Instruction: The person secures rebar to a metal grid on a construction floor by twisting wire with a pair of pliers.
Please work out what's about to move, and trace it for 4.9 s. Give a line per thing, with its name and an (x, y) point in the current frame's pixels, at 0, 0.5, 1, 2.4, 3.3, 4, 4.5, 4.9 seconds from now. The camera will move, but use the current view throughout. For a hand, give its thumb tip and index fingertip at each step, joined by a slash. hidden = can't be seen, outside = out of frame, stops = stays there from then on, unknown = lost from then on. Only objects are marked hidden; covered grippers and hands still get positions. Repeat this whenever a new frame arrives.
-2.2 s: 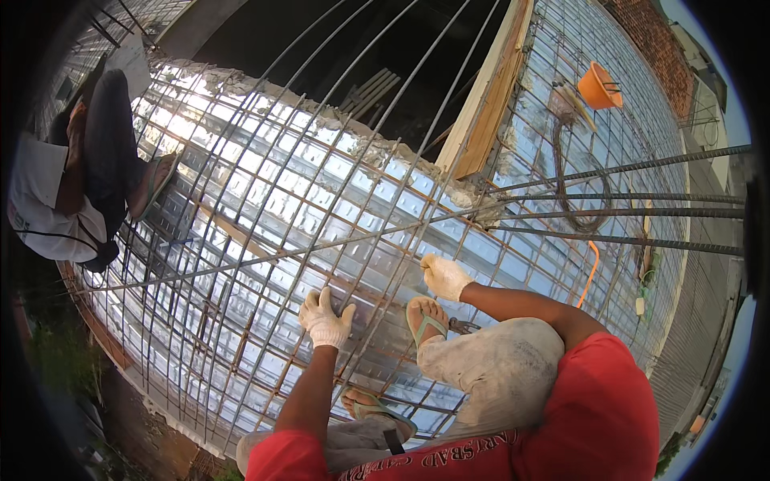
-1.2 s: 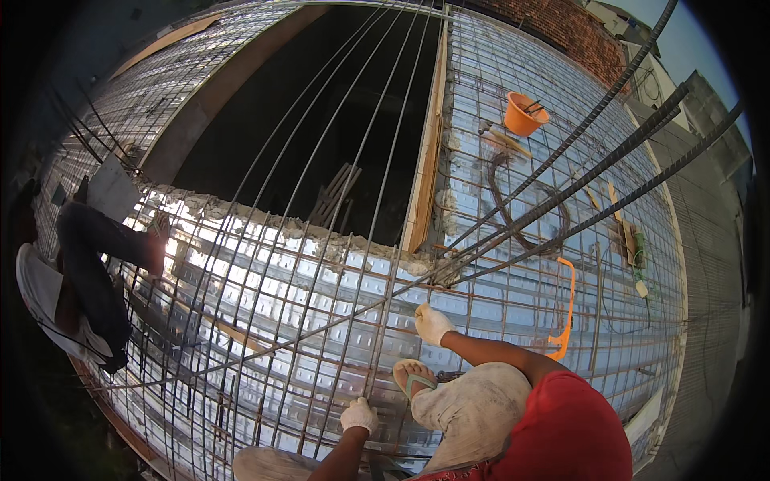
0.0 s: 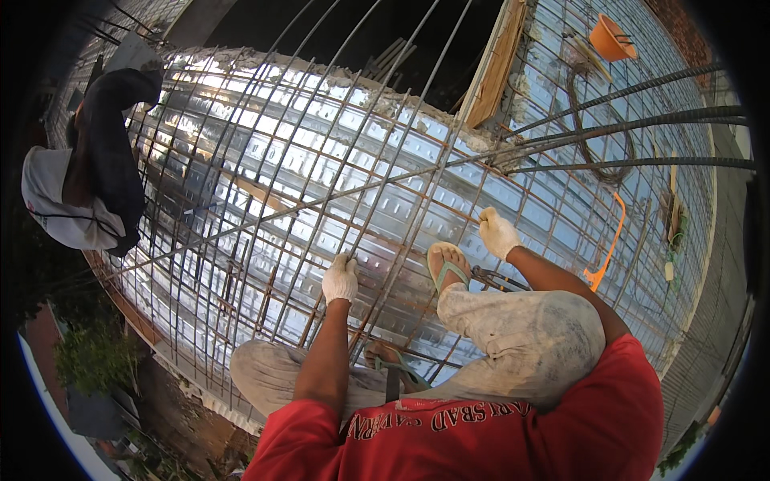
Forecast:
left hand: (351, 262)/(348, 259) (400, 286)/(389, 285) (401, 286)/(393, 285) (395, 291)/(385, 290) (396, 286)/(387, 287) (353, 264)/(348, 262) (317, 251)/(301, 246) (314, 245)/(312, 254)
right hand: (483, 221)/(484, 216) (470, 214)/(470, 211) (467, 219)/(470, 217) (428, 184)/(436, 199) (429, 195)/(432, 205) (431, 195)/(436, 207) stops

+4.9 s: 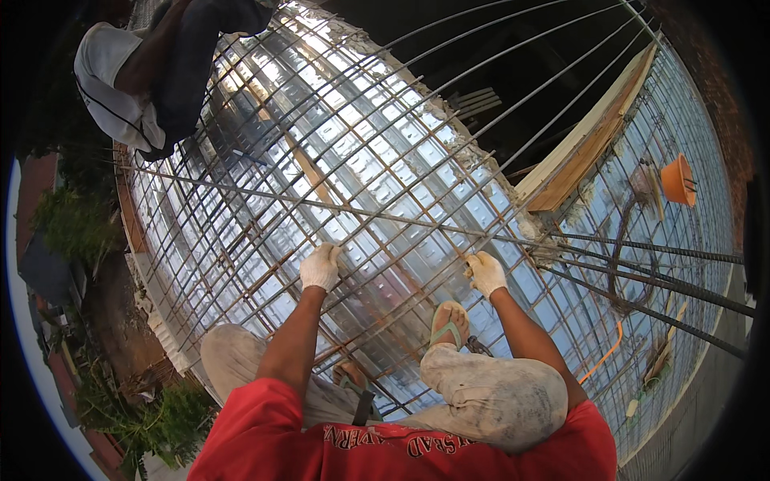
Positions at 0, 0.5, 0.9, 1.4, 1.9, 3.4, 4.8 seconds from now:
left hand: (338, 247)/(331, 254) (335, 242)/(329, 245) (298, 220)/(281, 210) (308, 202)/(298, 208) (313, 204)/(298, 209) (309, 205)/(296, 209) (295, 217)/(282, 209)

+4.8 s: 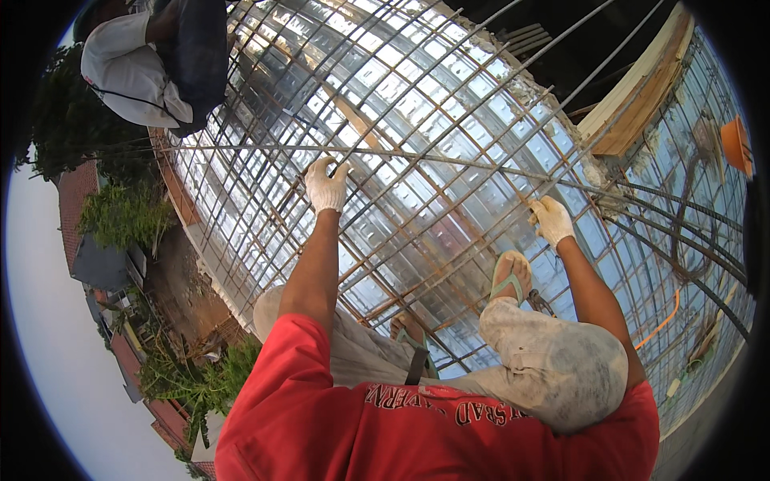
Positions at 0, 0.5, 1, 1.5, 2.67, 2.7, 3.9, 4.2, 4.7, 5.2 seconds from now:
left hand: (344, 167)/(330, 160) (356, 179)/(326, 167) (362, 179)/(328, 167) (364, 178)/(329, 165) (296, 200)/(286, 200) stops
right hand: (532, 202)/(533, 214) (536, 201)/(534, 209) (539, 200)/(536, 208) (540, 200)/(536, 206) (545, 204)/(540, 208) stops

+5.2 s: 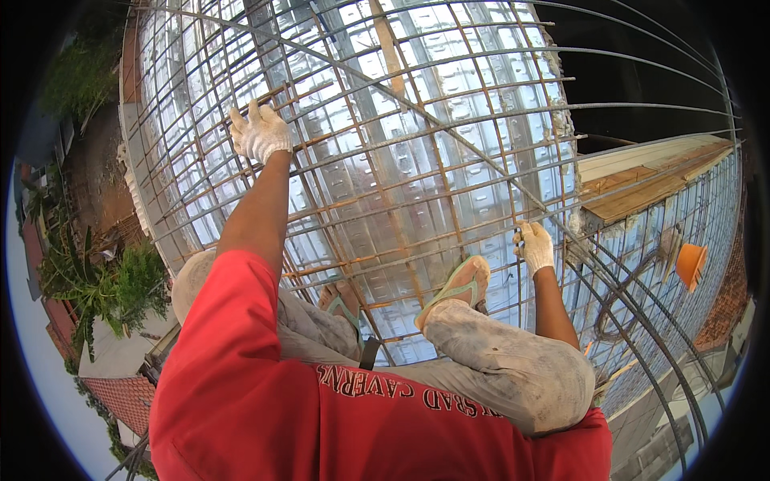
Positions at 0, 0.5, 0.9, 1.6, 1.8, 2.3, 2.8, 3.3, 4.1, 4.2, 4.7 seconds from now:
left hand: (264, 108)/(253, 101) (265, 110)/(256, 103) (271, 108)/(258, 101) (267, 107)/(256, 100) (265, 111)/(254, 105) (270, 110)/(257, 104) (265, 108)/(254, 101) (270, 104)/(256, 97) (279, 99)/(264, 85) (325, 88)/(312, 66) (387, 82)/(371, 82)

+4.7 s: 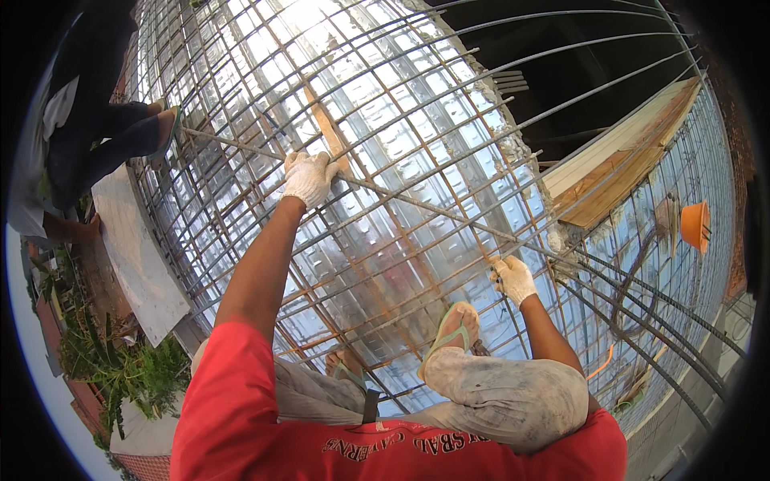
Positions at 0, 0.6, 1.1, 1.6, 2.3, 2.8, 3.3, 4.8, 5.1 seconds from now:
long steel rebar rod: (491, 72) (491, 72) (491, 72) (491, 72) (457, 47) (461, 48) (488, 89) (513, 76) (509, 73)
left hand: (337, 165)/(326, 167) (331, 165)/(320, 169) (312, 186)/(306, 160) (252, 244)/(246, 232) (218, 271)/(215, 273) (230, 265)/(225, 268) (292, 239)/(282, 241) (324, 180)/(318, 182) (347, 160)/(339, 160)
right hand: (492, 261)/(490, 269) (487, 258)/(485, 264) (479, 297)/(481, 290) (452, 273)/(459, 262) (389, 119)/(393, 128) (428, 105)/(425, 113) (451, 97)/(439, 105) (481, 76)/(478, 79) (481, 67)/(475, 70)

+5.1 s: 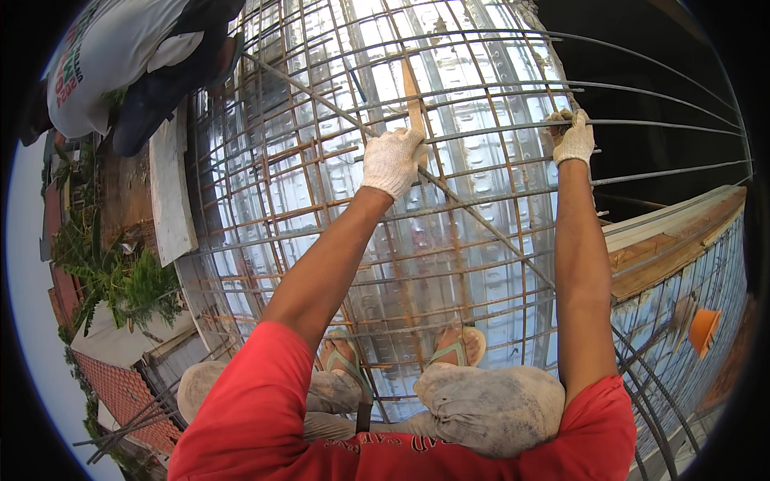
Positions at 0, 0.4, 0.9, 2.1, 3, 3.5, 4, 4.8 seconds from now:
long steel rebar rod: (592, 121) (596, 118) (595, 120) (596, 126) (612, 128) (610, 130) (606, 129) (602, 133)
left hand: (425, 148)/(416, 145) (457, 135)/(450, 134) (457, 141)/(450, 136) (390, 166)/(381, 155) (349, 177)/(346, 175) (385, 177)/(373, 167) (384, 170)/(375, 164) (367, 174)/(354, 167)
right hand: (580, 109)/(573, 109) (588, 108)/(582, 111) (586, 113)/(577, 120) (554, 107)/(568, 119) (601, 121)/(608, 140) (594, 114)/(612, 117) (584, 129)/(592, 129) (572, 133)/(582, 136)

